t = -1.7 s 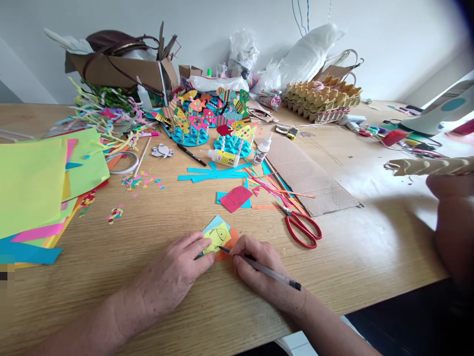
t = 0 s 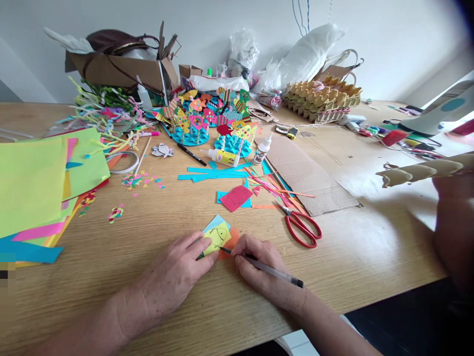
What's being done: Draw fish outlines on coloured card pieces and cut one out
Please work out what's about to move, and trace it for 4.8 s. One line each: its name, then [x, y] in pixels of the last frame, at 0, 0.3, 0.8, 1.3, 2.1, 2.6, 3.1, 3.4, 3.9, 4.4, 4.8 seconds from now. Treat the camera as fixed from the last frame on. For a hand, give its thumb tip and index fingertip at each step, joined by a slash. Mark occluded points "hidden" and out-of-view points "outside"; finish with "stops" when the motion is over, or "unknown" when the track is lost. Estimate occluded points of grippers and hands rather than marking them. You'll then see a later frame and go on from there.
clear ballpoint pen with black tip: [262, 266] [262, 265] [262, 266] [263, 265] [265, 263] [267, 255] [252, 250] [252, 248] [246, 244] [281, 198] [248, 188]
small yellow card with fish drawing: [217, 236] [217, 236] [217, 236] [217, 236] [217, 237] [216, 240] [214, 239] [214, 238] [213, 237] [240, 201] [243, 201]
small light blue card: [215, 223] [215, 223] [215, 223] [215, 223] [215, 223] [215, 223] [215, 223] [215, 223] [215, 223] [212, 238] [212, 237]
left hand: [204, 260]/[216, 260] [204, 259]/[218, 259] [204, 259]/[217, 259] [204, 258]/[217, 259] [202, 258]/[217, 258] [192, 245]/[213, 238] [202, 252]/[207, 238] [203, 248]/[208, 237] [203, 248]/[214, 227] [196, 252]/[207, 243] [193, 248]/[207, 244]
right hand: [241, 259]/[239, 263] [241, 258]/[238, 263] [241, 258]/[239, 262] [242, 258]/[240, 263] [243, 256]/[241, 261] [244, 237]/[237, 239] [234, 247]/[231, 234] [236, 245]/[231, 233] [228, 240]/[225, 231] [259, 192]/[252, 186] [240, 190]/[231, 192]

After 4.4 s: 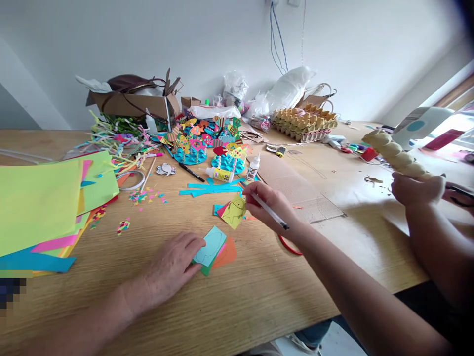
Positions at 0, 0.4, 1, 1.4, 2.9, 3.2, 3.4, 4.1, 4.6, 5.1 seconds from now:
clear ballpoint pen with black tip: [267, 208] [241, 201] [249, 238] [252, 296] [245, 253] [233, 238] [235, 253] [232, 257] [277, 253] [248, 251]
small light blue card: [210, 245] [210, 245] [209, 247] [210, 251] [208, 248] [202, 248] [199, 249] [205, 249] [241, 237] [222, 248]
small green card: [206, 270] [205, 268] [210, 271] [210, 271] [218, 264] [216, 256] [214, 256] [219, 250] [261, 243] [240, 245]
small pink card: hidden hidden [197, 256] [197, 258] hidden [202, 265] [203, 265] [209, 241] [205, 246] [198, 267]
small orange card: [226, 253] [226, 253] [226, 253] [226, 253] [218, 237] [205, 234] stops
left hand: [195, 261]/[206, 252] [193, 258]/[206, 253] [188, 249]/[208, 247] [196, 239]/[216, 231] [186, 263]/[207, 240] [187, 265]/[205, 245] [186, 248]/[203, 232] [193, 247]/[201, 248] [194, 235]/[208, 228] [195, 247]/[194, 251]
right hand: [249, 204]/[244, 199] [235, 202]/[227, 205] [231, 227]/[231, 235] [241, 284]/[233, 261] [225, 249]/[224, 228] [217, 237]/[216, 218] [223, 253]/[218, 235] [219, 260]/[215, 241] [257, 246]/[257, 241] [237, 254]/[234, 242]

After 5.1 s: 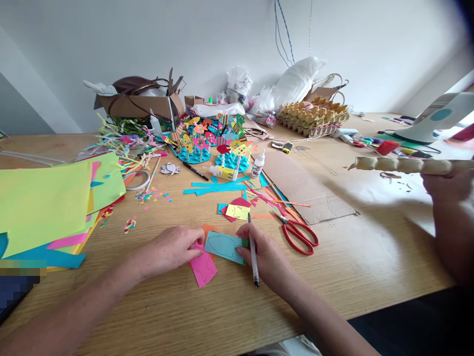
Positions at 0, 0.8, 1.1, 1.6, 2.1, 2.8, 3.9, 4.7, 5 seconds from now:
clear ballpoint pen with black tip: [253, 250] [279, 250] [276, 262] [263, 270] [252, 273] [249, 272] [256, 278] [250, 273] [252, 274]
small pink card: [202, 266] [208, 275] stops
left hand: [198, 246]/[198, 250] [210, 263]/[211, 263] [214, 263]/[215, 261] [210, 256]/[218, 260] [212, 261]/[220, 264] [212, 263]/[219, 266] [210, 262]/[216, 267] stops
right hand: [242, 253]/[238, 241] [253, 229]/[245, 232] [250, 246]/[243, 248] [243, 255]/[238, 256] [235, 258]/[230, 261] [233, 259]/[227, 262] [240, 269]/[232, 272] [232, 259]/[228, 262] [234, 261]/[230, 265]

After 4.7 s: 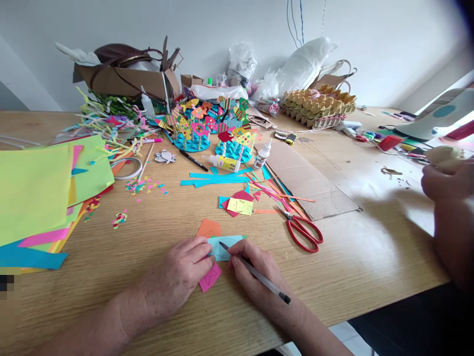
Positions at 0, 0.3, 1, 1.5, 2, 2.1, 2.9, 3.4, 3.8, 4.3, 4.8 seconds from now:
right hand: [235, 258]/[230, 261] [237, 260]/[233, 265] [244, 267]/[237, 273] [236, 257]/[231, 261] [243, 264]/[237, 271] [243, 264]/[237, 271] [239, 264]/[234, 269] stops

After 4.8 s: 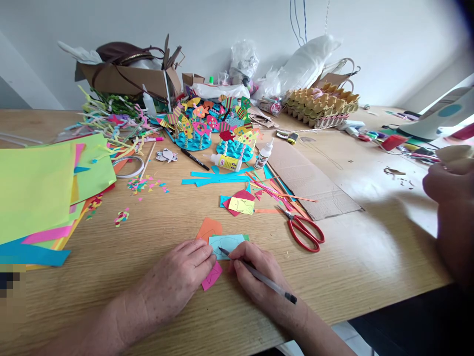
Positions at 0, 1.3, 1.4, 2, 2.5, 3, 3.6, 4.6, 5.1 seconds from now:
left hand: [211, 263]/[217, 264] [210, 263]/[217, 265] [211, 263]/[217, 264] [211, 264]/[217, 264] [211, 264]/[217, 265] [211, 264]/[216, 266] [211, 264]/[217, 264] [212, 263]/[219, 265] [214, 267]/[227, 260]

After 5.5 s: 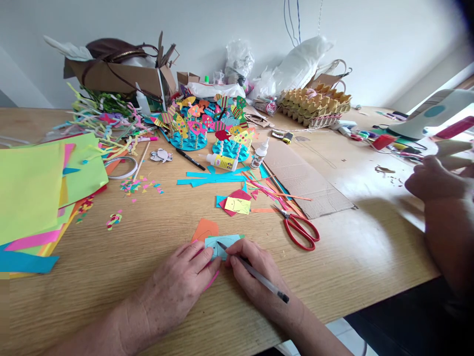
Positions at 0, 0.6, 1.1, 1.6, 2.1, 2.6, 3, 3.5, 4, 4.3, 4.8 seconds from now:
clear ballpoint pen with black tip: [253, 271] [258, 272] [264, 273] [267, 272] [259, 272] [254, 269] stops
small pink card: [212, 281] [212, 281] [212, 281] [212, 281] [212, 281] [196, 244] stops
right hand: [235, 258]/[229, 262] [240, 258]/[233, 260] [244, 257]/[238, 257] [248, 254]/[241, 257] [239, 259]/[233, 260] [235, 257]/[229, 259] stops

